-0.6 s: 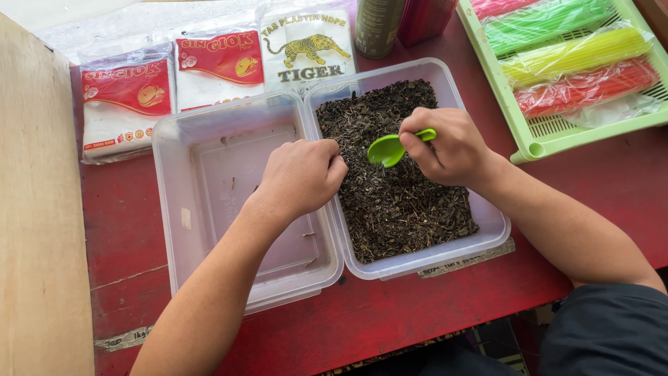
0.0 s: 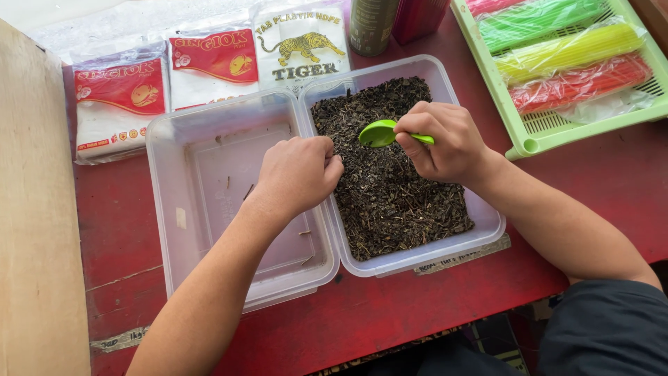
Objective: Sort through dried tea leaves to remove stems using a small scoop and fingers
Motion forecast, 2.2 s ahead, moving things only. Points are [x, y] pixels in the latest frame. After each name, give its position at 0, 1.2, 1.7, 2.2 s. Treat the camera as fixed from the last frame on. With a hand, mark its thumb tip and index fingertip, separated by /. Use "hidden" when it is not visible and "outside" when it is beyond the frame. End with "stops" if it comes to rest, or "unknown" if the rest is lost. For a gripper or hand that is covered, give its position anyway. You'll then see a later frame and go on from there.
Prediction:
small green plastic scoop: [387, 133] [421, 108] [414, 102] [403, 99]
left hand: [337, 161]/[321, 170] [323, 170]/[318, 174] stops
right hand: [401, 134]/[397, 131] [421, 86]/[426, 87] [413, 74]/[420, 78] [404, 81]/[410, 86]

